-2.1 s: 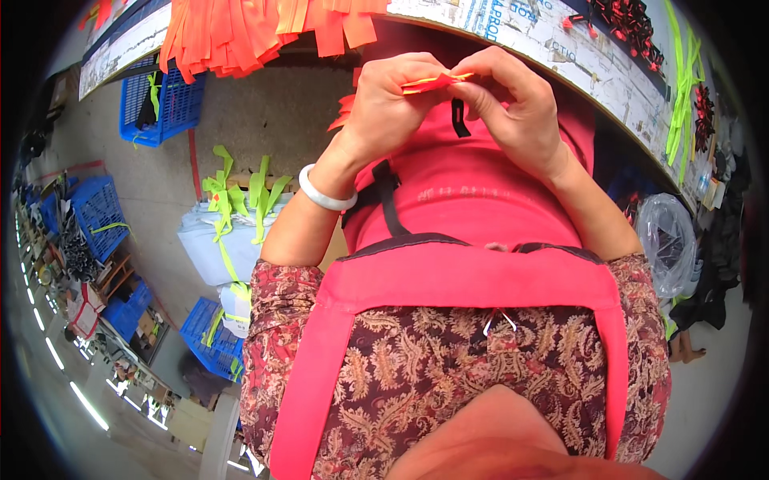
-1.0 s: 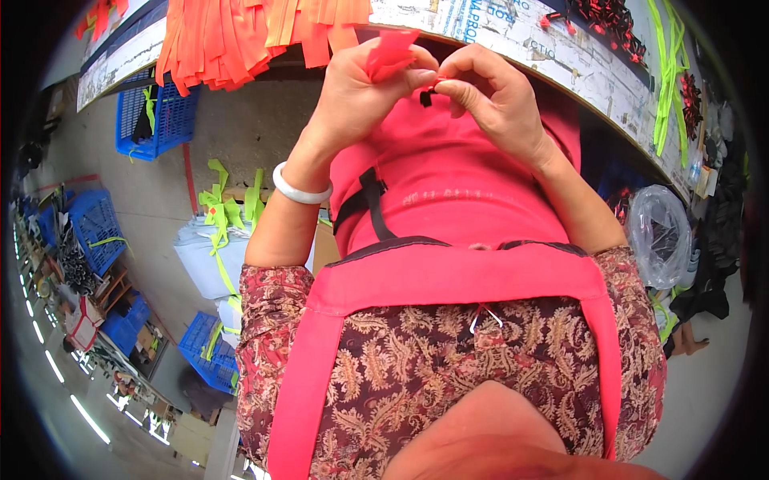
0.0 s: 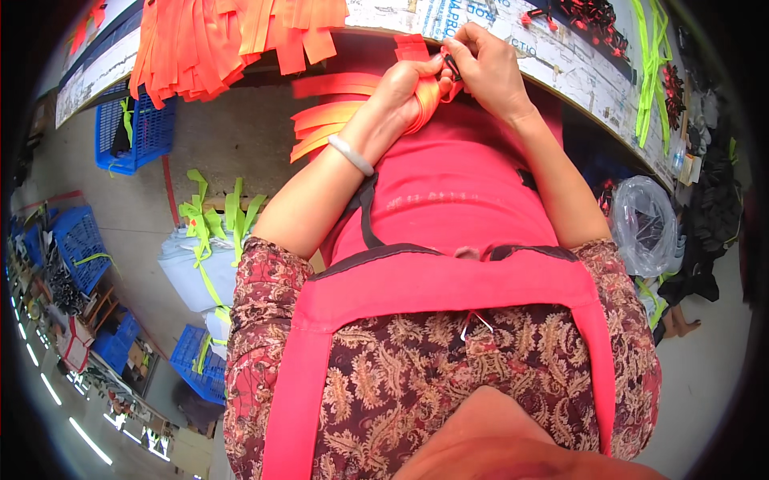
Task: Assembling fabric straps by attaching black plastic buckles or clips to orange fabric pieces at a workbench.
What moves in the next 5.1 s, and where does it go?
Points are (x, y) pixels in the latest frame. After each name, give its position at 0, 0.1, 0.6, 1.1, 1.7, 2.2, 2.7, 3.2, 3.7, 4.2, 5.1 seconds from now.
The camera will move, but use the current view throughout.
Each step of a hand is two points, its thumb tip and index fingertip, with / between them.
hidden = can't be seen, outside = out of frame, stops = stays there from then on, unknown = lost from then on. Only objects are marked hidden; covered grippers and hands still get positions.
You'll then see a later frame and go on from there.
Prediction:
small bunch of orange straps: (421, 98) (419, 98) (399, 99) (368, 69) (283, 97) (366, 86) (383, 89) (371, 73) (397, 89) (424, 21) (408, 50)
single orange strap: (442, 89) (438, 89) (433, 102) (410, 88) outside outside stops
black plastic clip: (452, 67) (447, 67) (435, 87) (410, 116) outside outside outside outside stops
left hand: (435, 57)/(446, 57) (435, 57)/(445, 58) (437, 56)/(437, 52) (415, 46)/(416, 42) (318, 52)/(325, 45) (368, 35)/(394, 34) (376, 48)/(416, 76) (395, 73)/(402, 54) (425, 95)/(426, 101) (463, 38)/(464, 56) (446, 61)/(449, 74)
right hand: (447, 43)/(450, 51) (447, 41)/(450, 47) (448, 63)/(445, 66) (406, 101)/(397, 85) outside (381, 119)/(391, 120) (421, 55)/(419, 53) (424, 65)/(422, 73) (432, 76)/(427, 75) outside (434, 34)/(430, 23)

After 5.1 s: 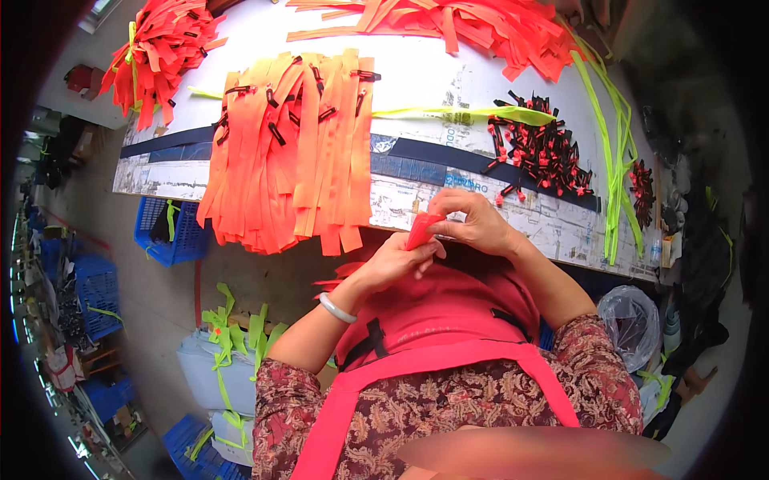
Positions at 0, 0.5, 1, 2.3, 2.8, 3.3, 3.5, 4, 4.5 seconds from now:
small bunch of orange straps: (417, 240) (432, 213) (434, 217) (442, 221) (441, 218) (433, 217) (445, 217) (448, 216) (440, 217)
large bunch of orange straps: hidden hidden hidden hidden (421, 17) (381, 40) (428, 20) (428, 17) outside
left hand: (441, 246)/(443, 254) (453, 209)/(459, 222) (453, 217)/(463, 230) (458, 225)/(468, 236) (459, 224)/(468, 238) (459, 222)/(468, 234) (459, 225)/(468, 237) (467, 226)/(476, 239) (456, 222)/(465, 235)
right hand: (433, 229)/(431, 219) (403, 36)/(383, 26) outside outside outside (346, 23)/(333, 25) (374, 22)/(371, 15) outside outside

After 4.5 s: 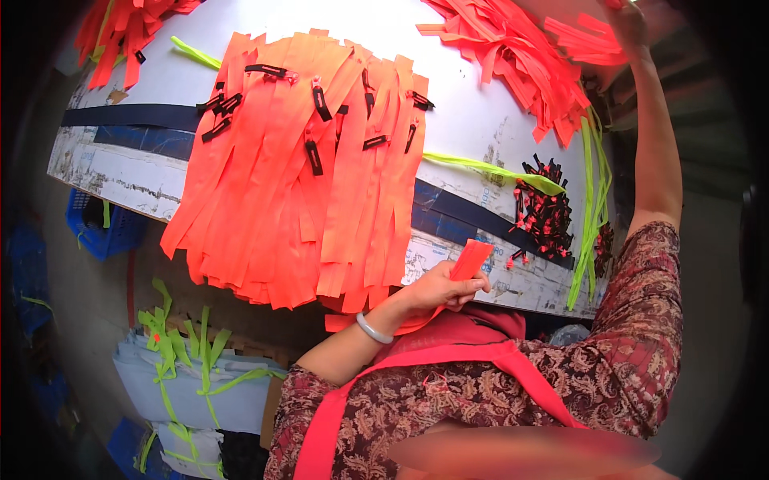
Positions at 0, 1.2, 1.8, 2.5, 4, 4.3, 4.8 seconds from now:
small bunch of orange straps: (464, 271) (452, 264) (469, 320) hidden hidden hidden hidden
large bunch of orange straps: (595, 40) (583, 56) (520, 334) (466, 330) (428, 326) (425, 359) (418, 351)
left hand: (483, 281)/(485, 291) (472, 264)/(474, 271) (505, 315)/(512, 309) (488, 326)/(484, 293) (610, 297)/(563, 342) (463, 342)/(455, 337) (438, 333)/(437, 325)
right hand: outside (647, 42)/(645, 33) (541, 334)/(525, 308) (495, 320)/(485, 249) (390, 329)/(384, 320) (434, 305)/(426, 296) (463, 353)/(461, 347)

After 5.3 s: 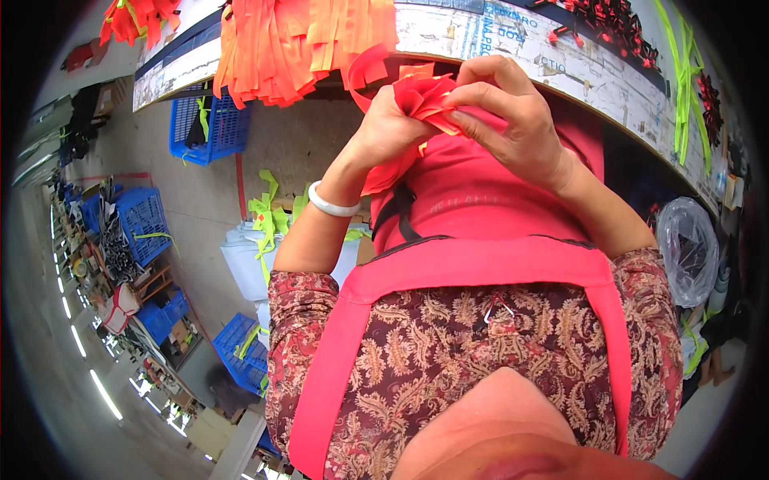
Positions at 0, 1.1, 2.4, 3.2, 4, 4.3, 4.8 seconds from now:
large bunch of orange straps: (411, 120) (412, 129) (406, 112) (434, 117) (447, 119) stops
handful of black and red clips: hidden hidden hidden (584, 15) (575, 14) (581, 39) (558, 21)
left hand: (448, 125)/(454, 101) (469, 127)/(466, 119) (435, 101)/(433, 85) (468, 107)/(472, 105) (481, 112)/(482, 114) stops
right hand: (458, 105)/(455, 88) (443, 113)/(449, 105) (463, 97)/(462, 100) (481, 96)/(481, 110) (555, 7)/(562, 2) (577, 41)/(591, 30) (537, 21)/(546, 6)

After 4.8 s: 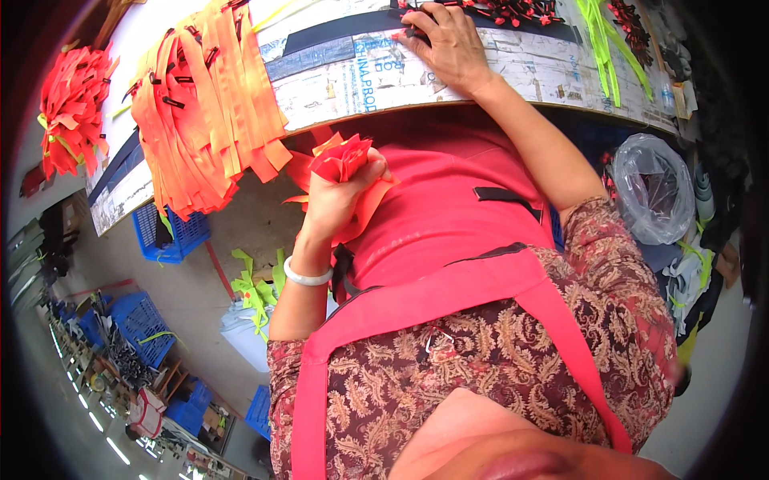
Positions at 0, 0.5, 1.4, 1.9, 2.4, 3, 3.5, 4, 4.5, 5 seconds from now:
large bunch of orange straps: (348, 184) (348, 183) (349, 145) (339, 170) (342, 176) (335, 176) (335, 181) stops
handful of black and red clips: (423, 31) (473, 7) (413, 93) (440, 118) (430, 171) (407, 155) (418, 152) (425, 159) (426, 171) (439, 176)
black plastic clip: hidden hidden (385, 101) (366, 133) (371, 138) (363, 139) (362, 142) stops
left hand: (381, 165)/(382, 169) (380, 164)/(382, 167) (379, 120)/(379, 104) (375, 151)/(371, 141) (376, 161)/(376, 151) (367, 159)/(364, 147) (367, 163)/(367, 154) (368, 163)/(366, 158) (368, 165)/(367, 155) (372, 167)/(371, 154)
right hand: (410, 35)/(414, 14) outside (393, 50)/(392, 76) (418, 58)/(434, 92) (405, 138)/(404, 168) (388, 175)/(399, 163) (408, 146)/(413, 152) (417, 98)/(417, 158) (406, 146)/(402, 151) (412, 153)/(411, 153)

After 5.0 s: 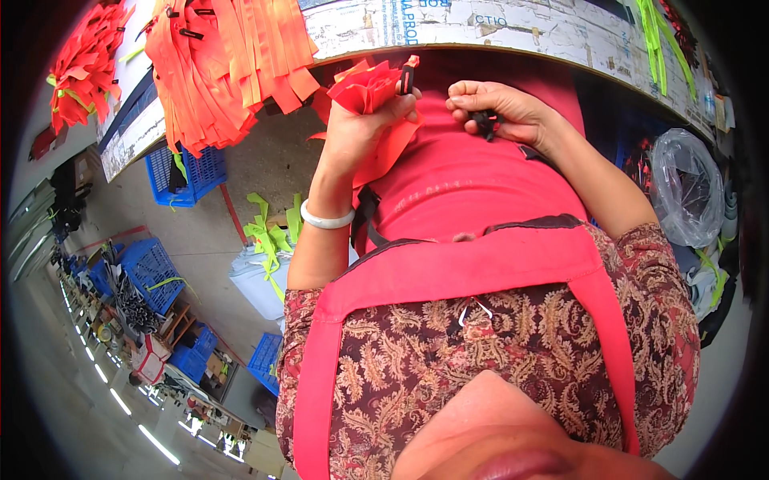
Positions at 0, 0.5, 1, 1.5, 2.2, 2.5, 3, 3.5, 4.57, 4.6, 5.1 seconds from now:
large bunch of orange straps: (370, 115) (384, 119) (377, 117) (377, 116) (374, 116) (368, 114) (379, 114) (375, 116) (336, 111) stops
handful of black and red clips: (484, 121) (477, 99) (483, 123) (473, 117) (471, 125) (470, 110) (465, 110) (466, 120) (466, 121) (468, 122) (476, 121)
black plastic clip: (407, 78) (419, 83) (423, 88) (419, 86) (412, 81) (409, 79) (415, 80) (423, 97) (391, 102) (392, 104) (395, 109)
left hand: (411, 102)/(410, 89) (423, 105)/(420, 87) (417, 100)/(415, 85) (413, 96)/(413, 90) (404, 95)/(402, 87) (399, 87)/(400, 79) (406, 87)/(408, 76) (406, 88)/(410, 87) (370, 85)/(376, 78) (369, 87)/(376, 80) (378, 94)/(379, 90)
right hand: (453, 97)/(452, 97) (421, 59)/(410, 70) (428, 84)/(424, 94) (425, 73)/(423, 84) (412, 82)/(408, 83) (419, 70)/(406, 68) (416, 68)/(412, 73) (415, 78)/(411, 82) (397, 80)/(396, 80) (395, 84)/(396, 83) (401, 93)/(408, 93)

